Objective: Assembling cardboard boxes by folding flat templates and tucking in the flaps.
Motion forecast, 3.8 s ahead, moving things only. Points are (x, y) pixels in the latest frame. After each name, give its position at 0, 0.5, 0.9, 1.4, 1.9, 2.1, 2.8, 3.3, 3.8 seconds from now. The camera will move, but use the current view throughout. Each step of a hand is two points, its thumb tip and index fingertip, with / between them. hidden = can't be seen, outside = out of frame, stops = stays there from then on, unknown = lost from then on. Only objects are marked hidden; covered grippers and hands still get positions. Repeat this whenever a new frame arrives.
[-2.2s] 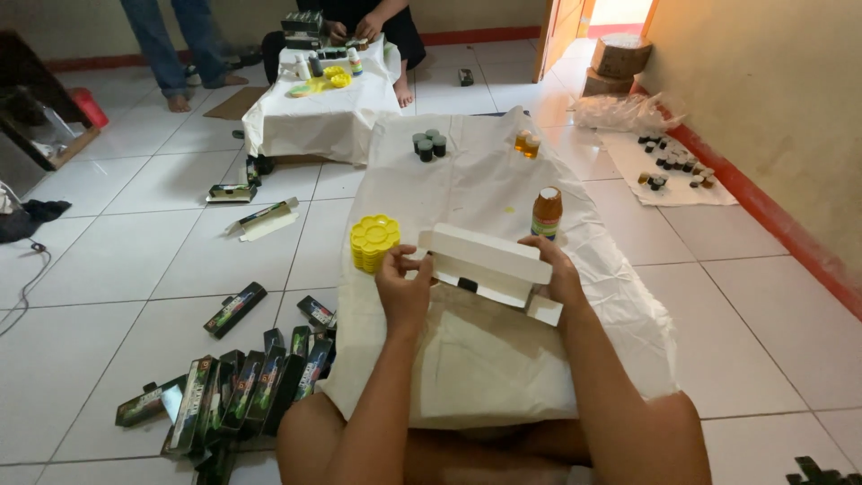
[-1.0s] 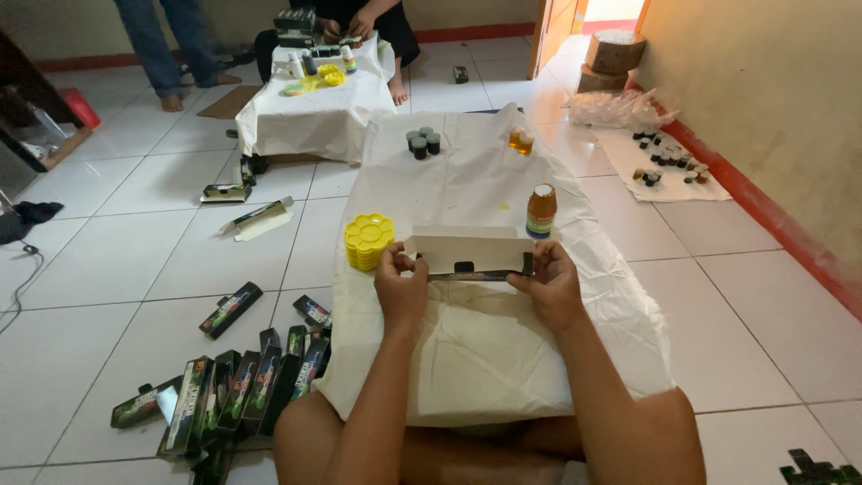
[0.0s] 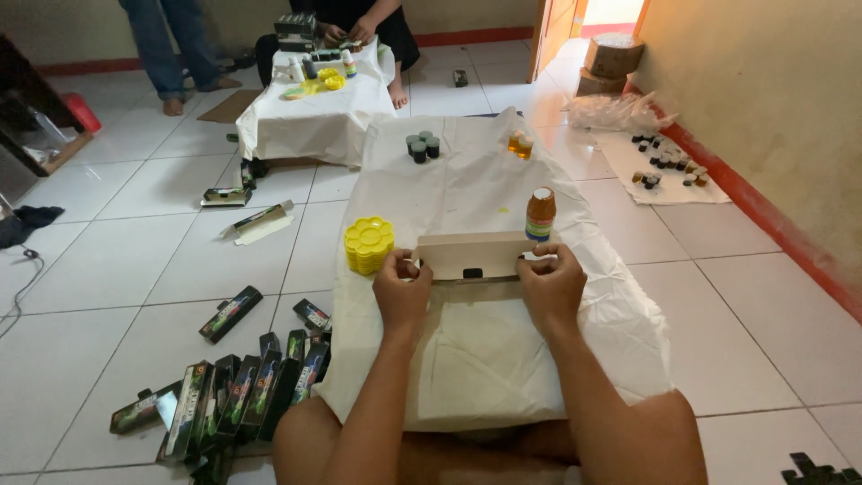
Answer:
black and green printed cardboard box: (471, 259) (477, 269) (474, 265) (477, 269) (475, 277) stops
left hand: (426, 271)/(416, 259) (434, 277)/(421, 269) (438, 274)/(423, 259) (435, 278)/(425, 273) (431, 280)/(421, 265) (430, 279)/(428, 264) (445, 288)/(432, 262) (437, 286)/(432, 262) (438, 269)/(436, 263)
right hand: (523, 266)/(533, 255) (523, 269)/(532, 253) (519, 265)/(526, 258) (529, 254)/(526, 262) (524, 270)/(523, 257) (524, 277)/(518, 265) (519, 284)/(519, 264) (517, 285)/(514, 266) (524, 258)/(516, 256)

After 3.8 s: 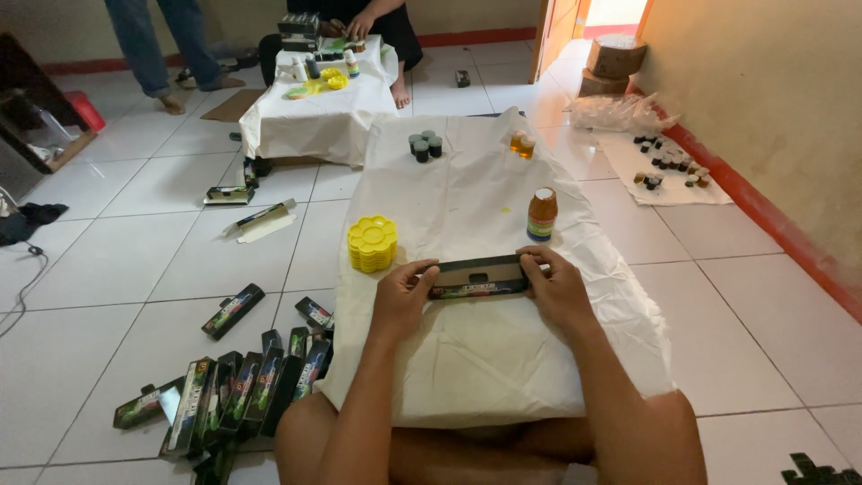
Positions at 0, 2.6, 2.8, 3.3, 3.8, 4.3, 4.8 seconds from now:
black and green printed cardboard box: (478, 278) (487, 285) (472, 285) (478, 286) (477, 288) (178, 327) (228, 375)
left hand: (438, 269)/(437, 264) (440, 289)/(444, 280) (444, 286)/(444, 279) (452, 293)/(441, 277) (450, 306)/(437, 287) (183, 366)/(170, 373) (241, 379)/(221, 392)
right hand: (524, 258)/(516, 256) outside/(530, 459) (501, 327)/(487, 298) (520, 299)/(516, 271) (529, 296)/(534, 258) (540, 289)/(541, 272) (536, 294)/(536, 282)

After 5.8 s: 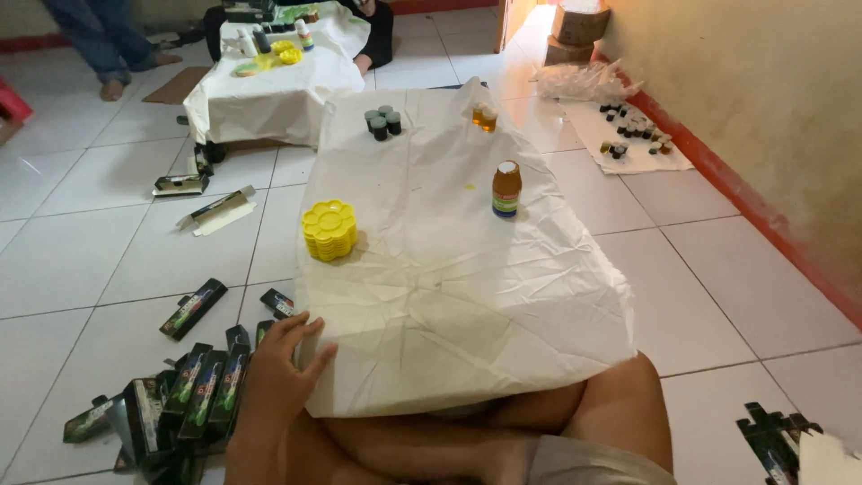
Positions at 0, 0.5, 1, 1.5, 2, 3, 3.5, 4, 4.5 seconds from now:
black and green printed cardboard box: (830, 459) (639, 297) (449, 278) (448, 297) (458, 299) (455, 304) (451, 309) (449, 306) (446, 305)
left hand: (332, 350)/(319, 324) (407, 326)/(387, 293) (430, 276)/(407, 255) (422, 278)/(396, 246) (421, 270)/(421, 229) (417, 271)/(425, 233) (424, 271)/(427, 236) (425, 270)/(433, 243) (422, 266)/(422, 240)
right hand: (787, 425)/(798, 415) (623, 336)/(627, 337) (415, 301)/(431, 313) (452, 266)/(448, 246) (452, 266)/(458, 232) (446, 248)/(437, 239) (448, 241)/(436, 234) (437, 245)/(430, 230) (442, 251)/(434, 244)

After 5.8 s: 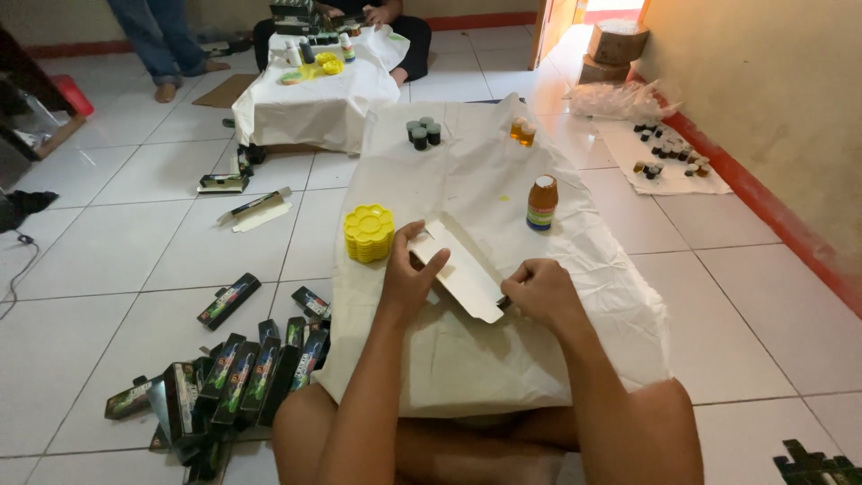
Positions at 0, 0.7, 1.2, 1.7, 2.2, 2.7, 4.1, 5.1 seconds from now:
black and green printed cardboard box: (461, 269) (456, 289) (460, 293) (471, 299) (472, 302) (471, 305) (468, 308) (454, 284)
left hand: (452, 248)/(423, 225) (429, 276)/(430, 225) (434, 271)/(437, 230) (449, 266)/(458, 244) (452, 268)/(459, 246) (450, 268)/(460, 246) (450, 270)/(461, 247) (444, 259)/(445, 236)
right hand: (514, 291)/(512, 293) (463, 254)/(469, 236) (476, 255)/(466, 236) (486, 261)/(471, 245) (486, 262)/(471, 247) (475, 253)/(466, 246) (475, 259)/(468, 251) (485, 251)/(490, 233)

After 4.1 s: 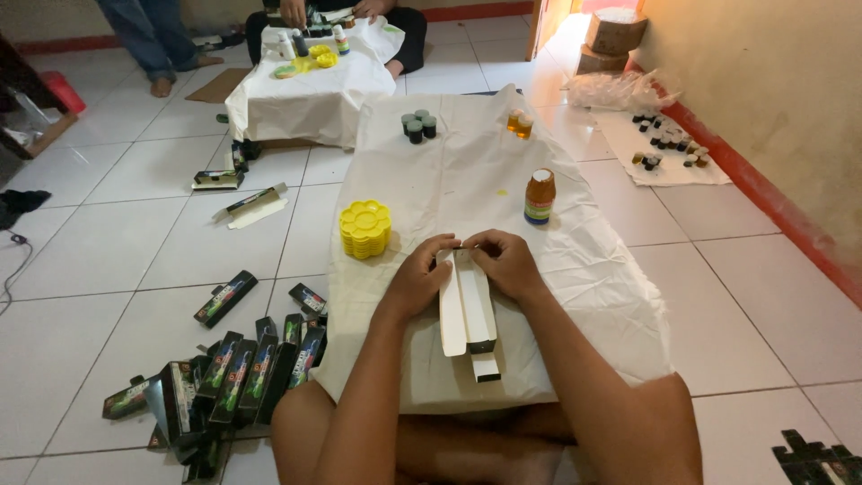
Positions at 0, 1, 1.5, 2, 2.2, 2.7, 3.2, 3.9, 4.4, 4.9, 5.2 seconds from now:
black and green printed cardboard box: (467, 304) (453, 281) (449, 281) (452, 252) (471, 231) (469, 229) (469, 241) stops
left hand: (449, 267)/(460, 243) (442, 256)/(444, 232) (427, 258)/(437, 229) (404, 235)/(425, 226) (442, 268)/(415, 248) (434, 247)/(413, 249) (434, 251)/(424, 257) (422, 258)/(417, 246) (423, 261)/(408, 223) (421, 261)/(406, 222) (424, 252)/(412, 233)
right hand: (474, 256)/(467, 247) (484, 247)/(489, 229) (483, 253)/(483, 238) (495, 243)/(500, 232) (511, 233)/(523, 226) (523, 233)/(534, 225) (523, 240)/(528, 237) (513, 248)/(512, 246) (516, 252)/(520, 242) (516, 247)/(524, 228) (516, 249)/(524, 222)

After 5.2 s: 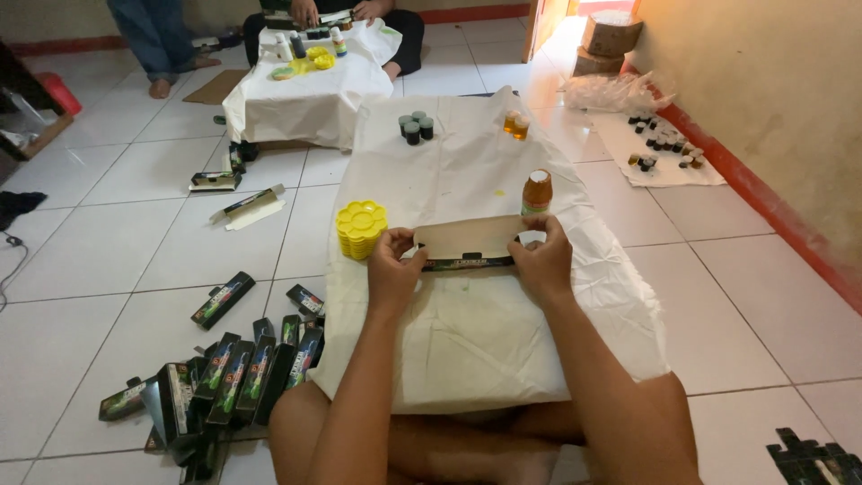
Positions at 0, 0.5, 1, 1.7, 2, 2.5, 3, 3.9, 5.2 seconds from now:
left hand: (424, 254)/(412, 235) (424, 246)/(417, 242) (429, 261)/(426, 239) (430, 254)/(429, 245) (434, 257)/(430, 253) (437, 258)/(428, 246) (429, 244)/(423, 227) (425, 243)/(416, 226) (424, 241)/(431, 225)
right hand: (515, 251)/(523, 224) (513, 235)/(516, 237) (516, 251)/(510, 238) (511, 247)/(504, 239) (511, 246)/(505, 239) (492, 246)/(501, 236) (489, 243)/(504, 220) (497, 236)/(505, 214) (504, 235)/(499, 231)

